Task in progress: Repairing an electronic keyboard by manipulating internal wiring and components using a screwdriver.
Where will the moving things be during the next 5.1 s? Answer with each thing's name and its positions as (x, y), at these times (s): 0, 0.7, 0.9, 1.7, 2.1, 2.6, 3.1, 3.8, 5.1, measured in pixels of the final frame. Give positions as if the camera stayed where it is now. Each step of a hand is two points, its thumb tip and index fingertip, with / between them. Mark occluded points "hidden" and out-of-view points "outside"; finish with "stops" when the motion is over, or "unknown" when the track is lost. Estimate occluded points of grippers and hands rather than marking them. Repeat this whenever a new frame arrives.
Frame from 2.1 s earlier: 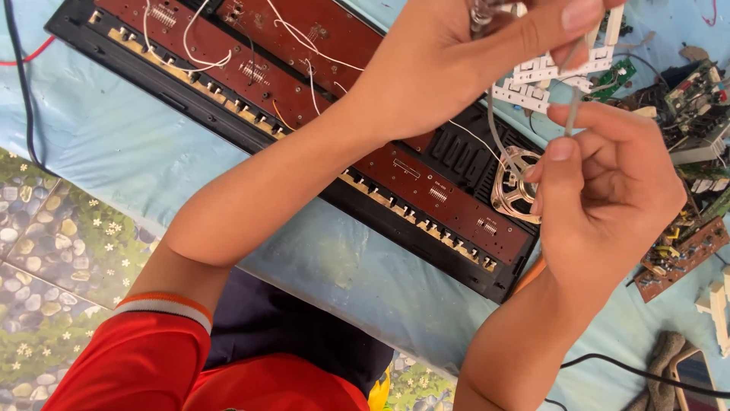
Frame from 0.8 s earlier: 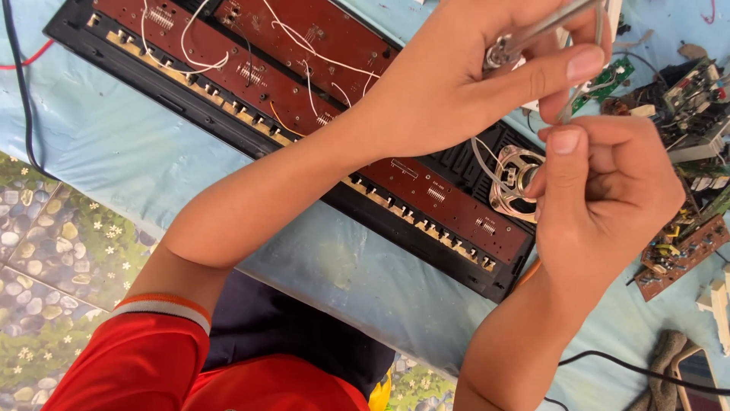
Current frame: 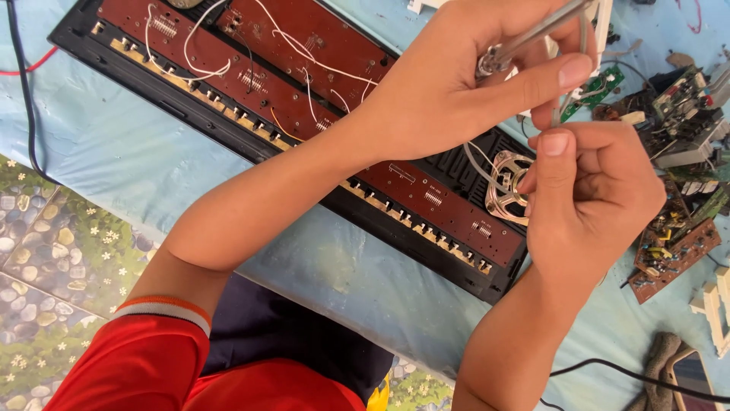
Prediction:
clear-handled tester screwdriver: (534, 33) (539, 28) (535, 29) (555, 54) (545, 36) (548, 38) (552, 37) (563, 52) (565, 56)
long grey wire: (561, 105) (584, 75) (580, 71) (580, 61) (584, 59) (573, 60) (578, 57) (573, 74) (564, 83)
left hand: (586, 72)/(575, 75) (586, 107)/(581, 83) (587, 104)/(572, 86) (585, 76)/(555, 88) (583, 86)/(572, 86) (573, 85)/(568, 89) (578, 85)/(574, 86) (579, 102)/(576, 96) (582, 114)/(564, 115)
right hand: (559, 131)/(543, 146) (572, 132)/(554, 145) (575, 132)/(553, 148) (573, 126)/(565, 132) (567, 126)/(566, 125) (565, 124)/(562, 122) (565, 126)/(564, 125) (574, 126)/(569, 139) (573, 129)/(563, 146)

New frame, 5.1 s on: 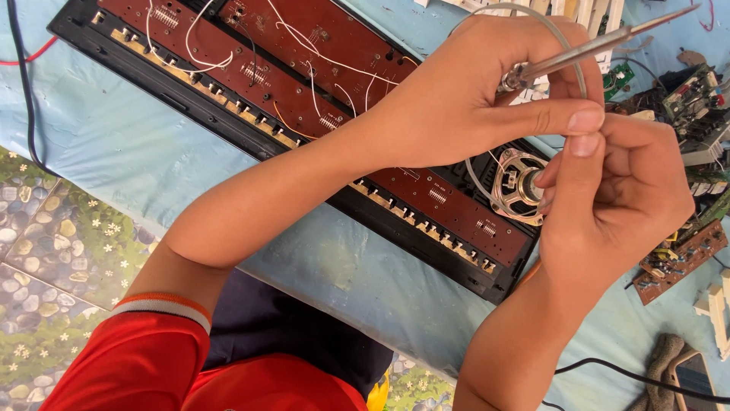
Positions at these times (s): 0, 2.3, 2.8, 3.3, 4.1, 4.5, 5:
clear-handled tester screwdriver: (584, 51) hidden (480, 12) (511, 38) (555, 74) (562, 74) (557, 67)
long grey wire: (581, 80) (536, 92) (528, 109) (522, 265) (649, 119) (633, 108) (633, 106)
left hand: (601, 113)/(580, 114) outside/(401, 26) (568, 30)/outside (532, 41)/(464, 53) (561, 110)/(545, 120) (560, 112)/(533, 125) (565, 130)/(548, 140)
right hand: (587, 128)/(575, 145) outside/(693, 180) outside/(698, 163) outside/(659, 162) (600, 115)/(583, 124) (596, 114)/(570, 128) (594, 117)/(578, 132)

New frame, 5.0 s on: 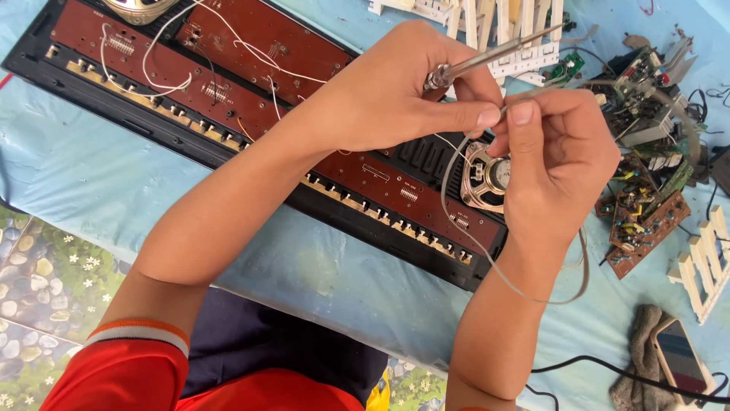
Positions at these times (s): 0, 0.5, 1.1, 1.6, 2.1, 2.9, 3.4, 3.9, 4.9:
clear-handled tester screwdriver: (486, 56) (501, 70) (506, 88) (507, 95) (504, 96) (498, 97) (508, 129) (503, 124) (504, 138)
long grey wire: (559, 86) (600, 72) (603, 96) (598, 75) (559, 118) (580, 82) (575, 103) (568, 100) (554, 94)
left hand: (501, 114)/(489, 125) (519, 92)/(471, 106) (512, 99)/(474, 105) (490, 94)/(482, 99) unknown
right hand: (528, 100)/(519, 116) (536, 97)/(521, 110) (534, 108)/(512, 114) (563, 126)/(522, 103) (726, 192)/(674, 176) (544, 103)/(542, 109) (541, 115)/(544, 127) (530, 114)/(537, 128) (500, 117)/(506, 131)

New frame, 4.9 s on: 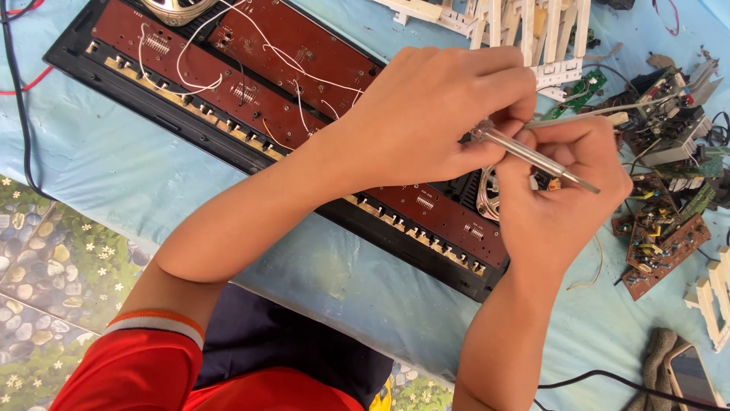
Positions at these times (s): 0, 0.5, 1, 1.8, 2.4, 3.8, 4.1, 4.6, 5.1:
clear-handled tester screwdriver: (529, 155) (521, 153) (527, 162) (518, 179) (515, 186) (515, 186) (517, 189) (523, 185) (513, 197)
long grey wire: (582, 115) (561, 111) (563, 116) (546, 119) (544, 124) (550, 124) (547, 125) (538, 126) (544, 129)
left hand: (493, 130)/(502, 123) (482, 132)/(493, 117) (486, 148)/(502, 131) (478, 160)/(498, 141) (478, 162)/(499, 146) (480, 165)/(500, 149) (479, 166)/(498, 150) (480, 159)/(501, 142) (478, 169)/(494, 149)
right hand: (525, 135)/(530, 148) (511, 135)/(519, 144) (528, 134)/(532, 148) (519, 142)/(523, 155) (519, 142)/(529, 162) (520, 145)/(530, 164) (523, 148)/(533, 167) (530, 144)/(534, 162) (518, 156)/(525, 168)

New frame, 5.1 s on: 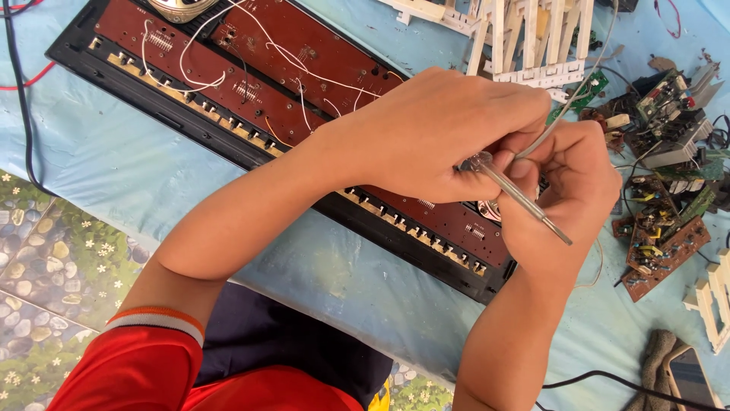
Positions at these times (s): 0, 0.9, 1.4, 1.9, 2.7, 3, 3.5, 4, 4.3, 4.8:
clear-handled tester screwdriver: (518, 196) (525, 193) (524, 203) (529, 22) (622, 125) (622, 152) (624, 159) (631, 164) (625, 165) (618, 164)
long grey wire: (550, 128) (570, 132) (570, 134) (585, 129) (671, 116) (688, 138) outside outside outside (721, 133)
left hand: (482, 168)/(499, 148) (491, 162)/(509, 149) (491, 173)/(504, 152) (506, 105)/(542, 34) (551, 162)/(590, 108) (575, 165)/(610, 110) (531, 383)/(510, 397) outside outside outside
right hand: (523, 155)/(529, 168) (534, 150)/(544, 167) (528, 151)/(539, 169) (567, 139)/(571, 153) (582, 146)/(608, 103) (661, 149)/(660, 110) (672, 153)/(663, 113) (674, 163)/(675, 118) (672, 160)/(668, 120) (662, 159)/(659, 118)

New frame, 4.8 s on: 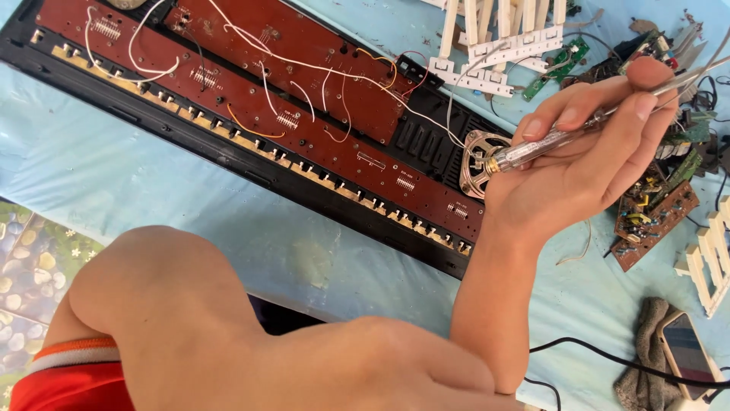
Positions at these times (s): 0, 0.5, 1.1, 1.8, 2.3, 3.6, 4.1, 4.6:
clear-handled tester screwdriver: (593, 122) (600, 123) (603, 124) (606, 86) (596, 72) (544, 93) (543, 88) (551, 91)
long grey wire: (698, 78) (710, 72) (713, 68) (687, 33) (633, 33) (605, 23) (604, 12) (610, 10)
left hand: outside outside outside (522, 127)/(482, 146) (508, 131)/(495, 130) (485, 288)/(415, 305) unknown
right hand: (639, 112)/(634, 67) (645, 118)/(644, 70) (644, 127)/(645, 77) (622, 86)/(598, 65) (594, 82)/(578, 63) (564, 81)/(546, 60) (564, 77)/(538, 62) (570, 79)/(548, 64)

